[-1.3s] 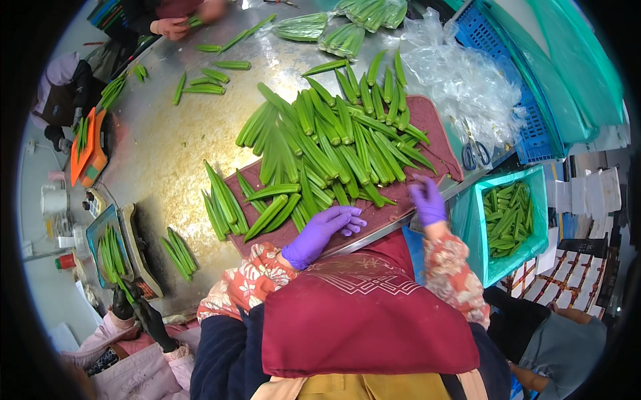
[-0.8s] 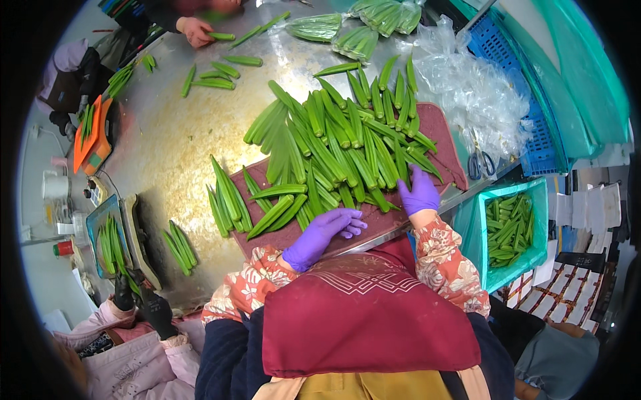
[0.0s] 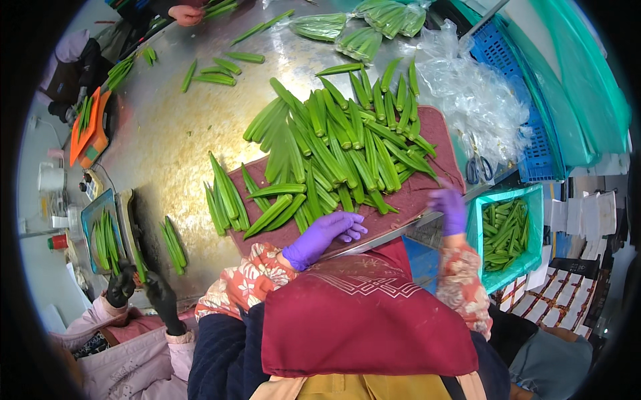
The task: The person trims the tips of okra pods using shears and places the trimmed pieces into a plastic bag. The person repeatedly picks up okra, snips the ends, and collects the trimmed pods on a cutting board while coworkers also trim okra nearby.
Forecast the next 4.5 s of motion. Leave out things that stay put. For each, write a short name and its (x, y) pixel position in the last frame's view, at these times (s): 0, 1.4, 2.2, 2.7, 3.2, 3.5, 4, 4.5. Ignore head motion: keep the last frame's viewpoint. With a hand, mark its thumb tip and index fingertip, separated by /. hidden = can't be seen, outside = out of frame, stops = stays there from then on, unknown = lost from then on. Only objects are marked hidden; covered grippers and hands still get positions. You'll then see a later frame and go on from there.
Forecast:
okra pod: hidden (350, 206) (337, 202) (321, 209) stops
okra pod: hidden hidden hidden (389, 165) (362, 185) (349, 202) (334, 211) (333, 207)
okra pod: hidden hidden hidden hidden hidden hidden (383, 164) (374, 192)
left hand: (349, 219)/(361, 221) (330, 191)/(336, 177) (339, 199)/(349, 191) (339, 207)/(348, 198) (341, 201)/(350, 188) (342, 203)/(348, 191) (340, 207)/(344, 203) (341, 205)/(345, 188)
right hand: (441, 192)/(439, 179) (373, 235)/(370, 223) (361, 229)/(362, 210) (405, 181)/(401, 171) (382, 208)/(381, 187) (363, 225)/(367, 202) (392, 189)/(396, 171) (399, 219)/(390, 214)

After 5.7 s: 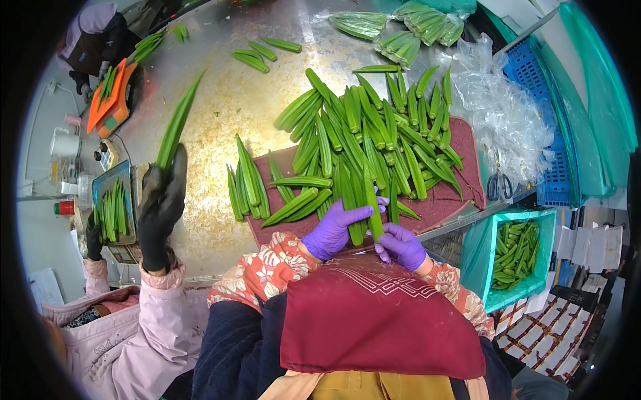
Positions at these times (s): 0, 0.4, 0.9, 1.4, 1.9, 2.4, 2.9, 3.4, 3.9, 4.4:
okra pod: (350, 208) (348, 210) (360, 220) (358, 219) (340, 206) (308, 201) (318, 195) (318, 193) (317, 206) (287, 193)
okra pod: (359, 205) (358, 206) (370, 215) (366, 214) (349, 207) (316, 199) (325, 190) (324, 187) (323, 199) (295, 185)
okra pod: (372, 203) (369, 206) (379, 222) (374, 221) (356, 217) (325, 205) (335, 196) (340, 197) (338, 200) (310, 186)
clear bag of okra: (399, 48) (399, 48) (399, 48) (399, 48) (399, 48) (400, 57) (368, 54) (355, 47) stops
left hand: (370, 208)/(375, 190) (368, 207)/(374, 194) (380, 223)/(387, 214) (378, 223)/(380, 199) (357, 212)/(364, 204) (322, 198)/(330, 191) (334, 193)/(342, 187) (343, 189)/(353, 187) (346, 193)/(355, 187) (319, 182)/(321, 172)
right hand: (379, 238)/(370, 233) (376, 239)/(380, 228) (422, 175)/(413, 181) (383, 206)/(373, 194) (432, 103)/(432, 94) (403, 64)/(417, 67) (400, 45)/(393, 65) (367, 62)/(373, 40) (373, 83)/(362, 79) (420, 166)/(408, 157)

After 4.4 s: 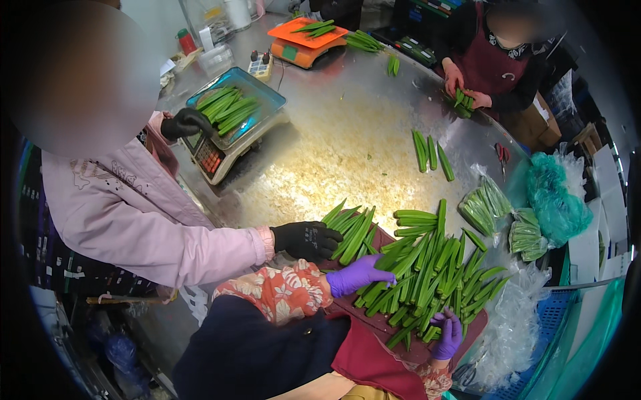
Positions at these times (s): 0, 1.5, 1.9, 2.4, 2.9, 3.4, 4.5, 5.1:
okra pod: (383, 266) (329, 175) (400, 236) stops
okra pod: (392, 267) (310, 167) (323, 190) stops
okra pod: (395, 275) (333, 178) (392, 228) stops
okra pod: hidden (438, 314) (435, 316) (415, 322) (406, 325) (407, 318) (391, 318) (390, 306)
okra pod: hidden hidden hidden hidden hidden hidden (400, 334) (393, 309)
left hand: (396, 276)/(399, 270) (308, 171)/(294, 150) (370, 205)/(372, 190) (418, 322)/(424, 316) (409, 328)/(412, 326) (413, 303)/(417, 304) (405, 322)/(410, 319) (403, 300)/(407, 305)
right hand: (449, 319)/(447, 308) (418, 337)/(420, 330) (420, 332)/(435, 327) (409, 346)/(401, 331) (410, 333)/(390, 327) (405, 340)/(384, 330) (405, 351)/(389, 335) (405, 334)/(396, 332)

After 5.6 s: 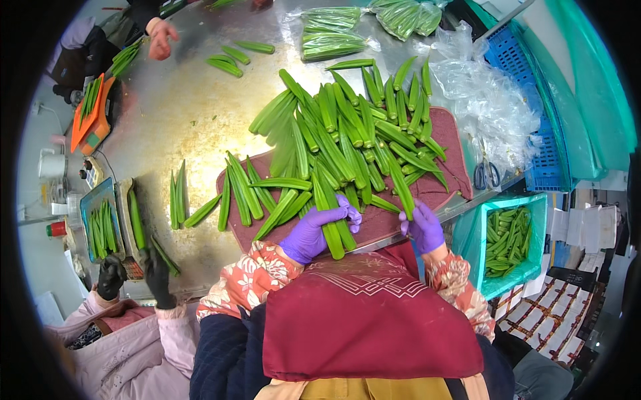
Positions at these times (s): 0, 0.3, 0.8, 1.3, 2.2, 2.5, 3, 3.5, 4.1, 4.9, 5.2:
okra pod: (327, 222) (328, 218) (329, 220) (329, 217) (330, 220) (326, 223) (317, 225) (319, 224) (320, 216) (308, 216) (300, 214)
okra pod: (339, 216) (336, 210) (339, 213) (339, 212) (341, 214) (337, 220) (327, 219) (329, 216) (326, 205) (315, 210) (306, 206)
okra pod: (399, 184) (370, 202) (362, 213) (358, 212) (400, 201) (449, 194) hidden hidden hidden hidden hidden
okra pod: hidden hidden hidden hidden hidden hidden hidden (377, 189) (338, 208) (327, 210) (317, 207)
left hand: (345, 210)/(349, 204) (343, 202)/(349, 189) (343, 201)/(347, 191) (343, 204)/(348, 189) (346, 209)/(351, 198) (336, 205)/(347, 200) (326, 205)/(336, 201) (331, 204)/(340, 199) (332, 196)/(334, 183) (319, 199)/(329, 182) (314, 198)/(322, 182)
right hand: (413, 208)/(404, 198) (392, 223)/(375, 211) (375, 232)/(378, 205) (374, 237)/(369, 215) (415, 224)/(389, 217) (457, 220)/(441, 208) (374, 202)/(383, 177) (384, 206)/(380, 187) (355, 240)/(353, 213) (362, 215)/(351, 213) (353, 175)/(357, 151)

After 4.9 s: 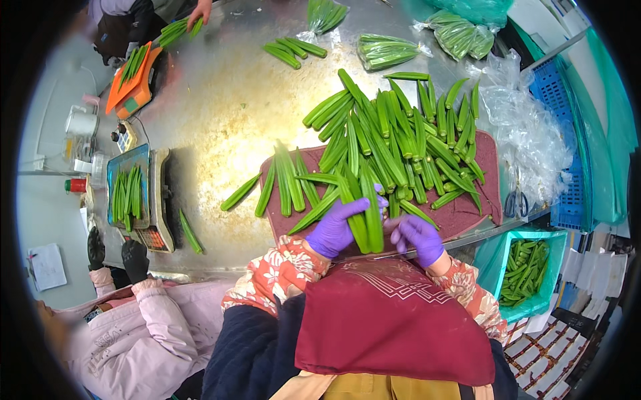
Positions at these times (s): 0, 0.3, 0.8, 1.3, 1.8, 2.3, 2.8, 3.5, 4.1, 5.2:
okra pod: (354, 217) (347, 214) (350, 215) (355, 218) (350, 221) (353, 220) (351, 217) (219, 166) (199, 186) (199, 186)
okra pod: (362, 212) (354, 206) (358, 207) (363, 210) (358, 216) (361, 216) (359, 213) (221, 164) (206, 188) (206, 188)
okra pod: (373, 214) (365, 209) (367, 211) (372, 213) (365, 215) (367, 217) (366, 214) (225, 162) (211, 194) (211, 194)
okra pod: hidden (389, 161) (409, 190) (409, 188) (386, 210) (386, 217) (382, 216) (400, 217) (404, 216) (418, 227)
left hand: (367, 202)/(376, 187) (363, 200)/(371, 186) (366, 202)/(371, 190) (370, 201)/(379, 191) (366, 208)/(382, 186) (368, 216)/(377, 196) (366, 211)/(377, 191) (230, 176)/(222, 171) (245, 191)/(242, 173) (296, 139)/(290, 138)
right hand: (402, 223)/(391, 221) (399, 184)/(406, 161) (432, 209)/(406, 206) (427, 212)/(403, 204) (410, 225)/(384, 228) (395, 229)/(388, 223) (390, 230)/(389, 226) (413, 225)/(396, 225) (415, 226)/(399, 226) (413, 243)/(400, 235)

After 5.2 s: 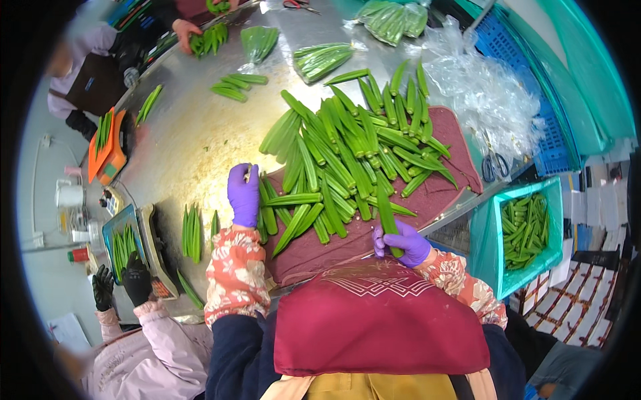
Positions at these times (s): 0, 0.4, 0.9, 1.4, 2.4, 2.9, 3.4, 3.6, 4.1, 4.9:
okra pod: (388, 220) (384, 223) (385, 228) (421, 215) hidden hidden hidden hidden hidden hidden
okra pod: (293, 199) (364, 225) (375, 235) (410, 219) hidden hidden hidden hidden hidden hidden
okra pod: hidden hidden hidden hidden (353, 171) (354, 206) (344, 208) (300, 207) (314, 218) (306, 217)
okra pod: hidden hidden hidden hidden hidden hidden hidden hidden (351, 184) (313, 211)
left hand: (256, 168)/(251, 168) (344, 178)/(352, 179) (375, 196)/(383, 193) (358, 194)/(372, 189) (303, 218)/(313, 214) (349, 203)/(358, 190) (334, 203)/(344, 191) (294, 200)/(303, 193) (319, 204)/(325, 193) (319, 205)/(322, 199)
right hand: (386, 237)/(372, 232) (374, 238)/(354, 219) (373, 248)/(364, 229) (413, 234)/(404, 216) (362, 200)/(366, 171) (380, 222)/(360, 218) (362, 235)/(361, 213) (356, 208)/(355, 182) (378, 196)/(357, 199) (395, 155)/(389, 141)

